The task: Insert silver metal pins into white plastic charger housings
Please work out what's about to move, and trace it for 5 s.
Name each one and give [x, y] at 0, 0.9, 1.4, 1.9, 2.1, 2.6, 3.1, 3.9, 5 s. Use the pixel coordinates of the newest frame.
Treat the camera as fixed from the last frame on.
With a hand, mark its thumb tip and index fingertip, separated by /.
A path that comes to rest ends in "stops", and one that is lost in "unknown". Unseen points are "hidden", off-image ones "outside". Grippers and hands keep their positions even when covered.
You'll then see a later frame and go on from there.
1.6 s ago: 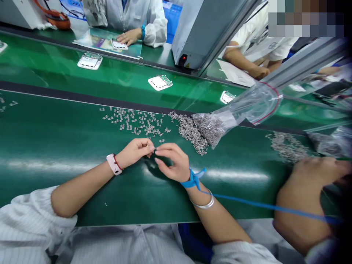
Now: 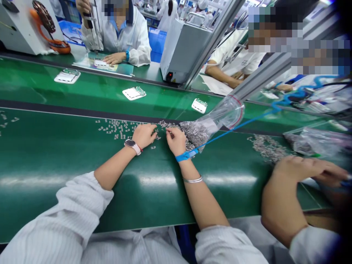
small silver metal pin: hidden hidden hidden [173, 137] [171, 139] [148, 155] [147, 157] [145, 156] [147, 159]
left hand: [156, 133]/[158, 128] [144, 159]/[147, 156] [145, 164]/[148, 154] [145, 164]/[148, 155] [145, 163]/[148, 155] [148, 161]/[150, 156] [147, 158]/[148, 167] [145, 154]/[145, 169] [147, 155]/[146, 165]
right hand: [168, 133]/[165, 130] [164, 141]/[164, 142] [171, 142]/[170, 140] [173, 138]/[174, 140] [171, 139]/[171, 141] [149, 152]/[150, 154] [149, 155]/[150, 156] [147, 157]/[144, 153] [147, 162]/[145, 166]

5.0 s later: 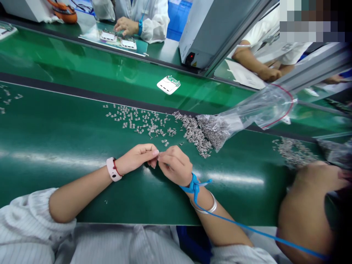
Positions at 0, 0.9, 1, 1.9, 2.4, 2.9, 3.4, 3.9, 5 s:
small silver metal pin: [158, 154] [159, 155] [158, 156] [156, 149] [155, 152] [156, 151] [155, 150] [157, 151] [151, 150]
left hand: [160, 150]/[156, 160] [157, 156]/[146, 165] [157, 156]/[148, 165] [155, 149]/[151, 159] [156, 156]/[150, 157] [157, 149]/[152, 160] [155, 153]/[150, 156] [156, 152]/[152, 160] [153, 154]/[158, 137]
right hand: [159, 158]/[156, 163] [160, 162]/[160, 169] [159, 163]/[160, 169] [159, 150]/[158, 149] [155, 152]/[152, 154] [161, 156]/[154, 156] [155, 148]/[152, 153] [162, 150]/[156, 151] [153, 152]/[150, 149]

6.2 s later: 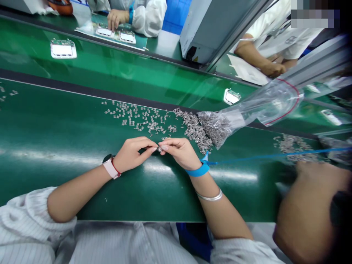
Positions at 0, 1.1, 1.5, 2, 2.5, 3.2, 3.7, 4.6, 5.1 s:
small silver metal pin: [158, 148] [158, 145] [154, 148] [149, 138] hidden hidden hidden hidden hidden
small silver metal pin: hidden hidden hidden hidden hidden hidden [177, 130] [156, 141] [155, 142]
left hand: [156, 149]/[159, 150] [155, 148]/[157, 149] [152, 148]/[152, 150] [146, 137]/[146, 138] [149, 139]/[151, 137] [150, 143]/[153, 137] [151, 143]/[153, 139] [155, 144]/[158, 145] [154, 142]/[155, 146]
right hand: [161, 148]/[159, 145] [160, 145]/[163, 143] [171, 136]/[170, 135] [175, 131]/[173, 130] [169, 129]/[168, 130] [178, 131]/[179, 131] [179, 131]/[179, 133] [158, 144]/[159, 143] [158, 145]/[156, 146]

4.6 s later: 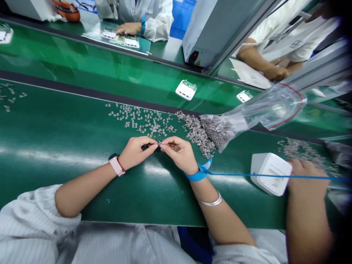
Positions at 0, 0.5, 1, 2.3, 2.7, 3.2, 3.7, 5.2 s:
left hand: [158, 146]/[160, 147] [157, 145]/[158, 149] [156, 144]/[157, 145] [155, 148]/[155, 151] [153, 145]/[152, 149] stops
right hand: [161, 147]/[162, 146] [160, 148]/[159, 148] [160, 148]/[161, 147] [162, 150]/[154, 154] [164, 147]/[161, 144] [158, 149]/[158, 143] [156, 150]/[159, 146] [159, 146]/[160, 149]

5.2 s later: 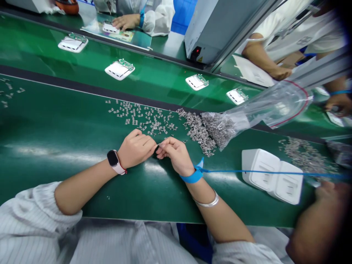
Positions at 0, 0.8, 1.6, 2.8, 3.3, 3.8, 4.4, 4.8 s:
left hand: [156, 145]/[151, 148] [155, 142]/[152, 144] [154, 142]/[152, 145] [156, 149]/[159, 151] stops
right hand: [159, 144]/[161, 147] [159, 144]/[155, 147] [159, 148]/[154, 147] [161, 146]/[164, 156] [163, 147]/[163, 158] [162, 148]/[159, 148] [163, 148]/[161, 143] [163, 148]/[159, 149]

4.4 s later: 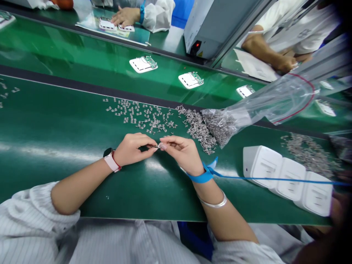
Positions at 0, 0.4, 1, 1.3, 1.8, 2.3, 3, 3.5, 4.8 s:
right hand: [161, 146]/[160, 141] [162, 147]/[157, 147] [158, 148]/[160, 146] [160, 141]/[158, 145] [160, 145]/[158, 144] [163, 153]/[157, 151] [160, 146]/[161, 148] [158, 148]/[158, 142] [163, 143]/[159, 141]

